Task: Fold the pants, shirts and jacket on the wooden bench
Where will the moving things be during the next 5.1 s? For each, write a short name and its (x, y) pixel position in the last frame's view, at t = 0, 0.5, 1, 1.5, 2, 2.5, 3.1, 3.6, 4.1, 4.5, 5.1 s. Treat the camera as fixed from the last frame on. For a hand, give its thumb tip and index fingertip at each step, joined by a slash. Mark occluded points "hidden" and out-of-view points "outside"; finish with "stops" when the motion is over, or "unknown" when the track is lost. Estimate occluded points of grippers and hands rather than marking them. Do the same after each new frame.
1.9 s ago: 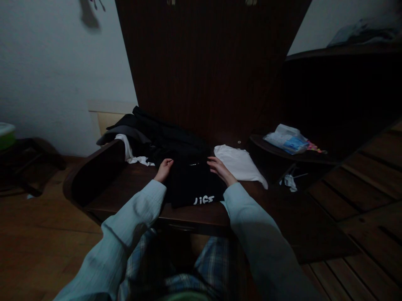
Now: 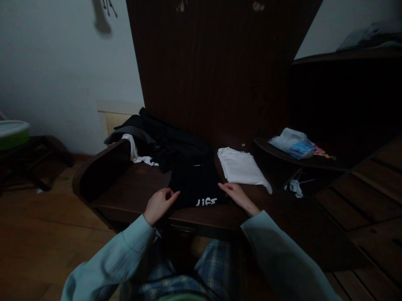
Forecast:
left hand: (178, 193)/(172, 200) (175, 189)/(171, 193) (176, 196)/(173, 191) (176, 215)/(176, 197) (172, 205)/(175, 191) (171, 204)/(166, 191) (170, 202)/(169, 193) (170, 200)/(169, 191) (167, 197)/(168, 192) (175, 189)/(174, 181) (177, 183)/(174, 176)
right hand: (219, 185)/(224, 195) (221, 194)/(220, 191) (221, 196)/(222, 189) (221, 209)/(226, 203) (224, 201)/(224, 207) (226, 201)/(235, 204) (226, 207)/(230, 210) (226, 206)/(230, 202) (228, 203)/(231, 199) (223, 195)/(230, 194) (221, 187)/(225, 186)

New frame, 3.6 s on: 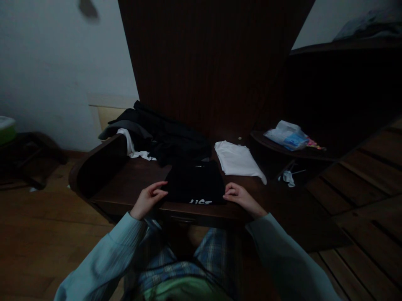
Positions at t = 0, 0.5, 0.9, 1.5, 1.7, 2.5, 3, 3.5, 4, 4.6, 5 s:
left hand: (169, 193)/(167, 184) (166, 190)/(167, 185) (174, 182)/(172, 174) (176, 176)/(173, 170) (175, 172)/(172, 162) (175, 165)/(175, 154) (174, 164)/(174, 159) (168, 173)/(161, 161) (172, 188)/(170, 176) (170, 189)/(174, 189) (193, 188)/(197, 179)
right hand: (223, 197)/(227, 193) (226, 193)/(228, 190) (220, 186)/(227, 185) (219, 179)/(223, 178) (218, 176)/(224, 174) (219, 169)/(217, 161) (218, 173)/(214, 167) (226, 176)/(227, 170) (222, 191)/(222, 184) (222, 192)/(219, 189) (197, 188)/(193, 179)

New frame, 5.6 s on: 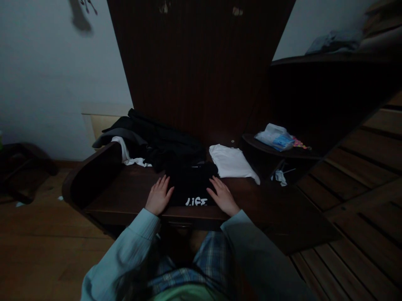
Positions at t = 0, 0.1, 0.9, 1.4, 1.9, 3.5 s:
black T-shirt with white LIFE print: (191, 184) (191, 184) (191, 187) (227, 157) (236, 156) (234, 159)
plain black shirt: (166, 142) (166, 142) (166, 142) (166, 142) (166, 142) (160, 157)
left hand: (172, 188)/(170, 178) (169, 187)/(161, 177) (173, 187)/(174, 175) (207, 160)/(210, 147) (227, 162)/(224, 154) (191, 177)/(191, 175)
right hand: (210, 188)/(210, 180) (217, 185)/(217, 179) (209, 185)/(207, 175) (244, 153)/(241, 144) (245, 155)/(248, 146) (198, 166)/(199, 161)

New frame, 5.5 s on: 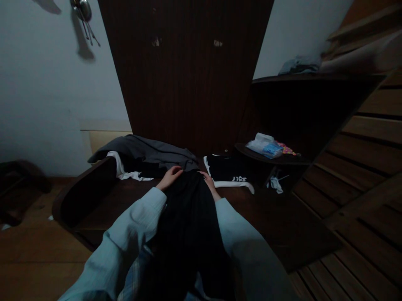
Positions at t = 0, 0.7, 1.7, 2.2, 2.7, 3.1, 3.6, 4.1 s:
plain black shirt: (187, 222) (178, 216) (178, 218) (181, 216) (186, 219) (187, 218) stops
left hand: (185, 171)/(185, 169) (156, 175)/(153, 175) (163, 171)/(159, 172) (166, 172)/(160, 170) (169, 180)/(169, 180) (163, 175)/(162, 178) stops

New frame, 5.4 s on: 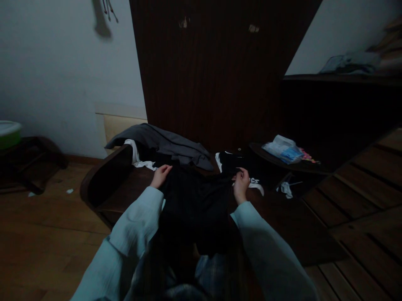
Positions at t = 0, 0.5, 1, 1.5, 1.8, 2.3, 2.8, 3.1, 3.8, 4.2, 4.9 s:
plain black shirt: (197, 212) (200, 195) (196, 201) (196, 203) (196, 203) (197, 203) (196, 203) (195, 206) (187, 208) stops
left hand: (173, 165)/(172, 170) (157, 142)/(156, 142) (163, 162)/(161, 154) (144, 197)/(136, 206) (150, 203)/(141, 204) (136, 192)/(139, 187) (176, 193)/(176, 183) (176, 198)/(177, 186) (140, 190)/(132, 199) (143, 194)/(140, 194) (150, 175)/(156, 183)
right hand: (239, 172)/(237, 169) (253, 142)/(252, 139) (217, 167)/(220, 152) (248, 202)/(247, 206) (238, 202)/(241, 204) (247, 196)/(248, 199) (218, 210)/(216, 195) (212, 211)/(210, 199) (201, 193)/(200, 183) stops

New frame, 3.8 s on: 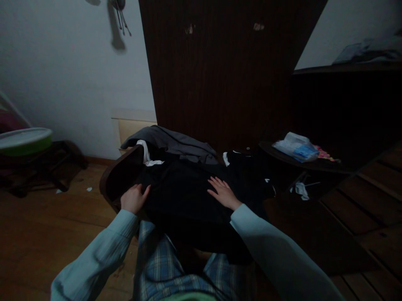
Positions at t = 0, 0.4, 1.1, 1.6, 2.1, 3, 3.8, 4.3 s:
left hand: (150, 187)/(143, 195) (153, 190)/(150, 191) (160, 172)/(165, 180) (171, 187)/(169, 176) (158, 196)/(162, 186) (152, 193)/(155, 188) (151, 196)/(155, 191) (151, 199)/(153, 195)
right hand: (208, 191)/(207, 182) (208, 191)/(207, 182) (208, 191)/(207, 182) (208, 191)/(208, 182) (182, 183)/(184, 181) (191, 180)/(191, 178) (186, 189)/(183, 188) (187, 188)/(186, 189)

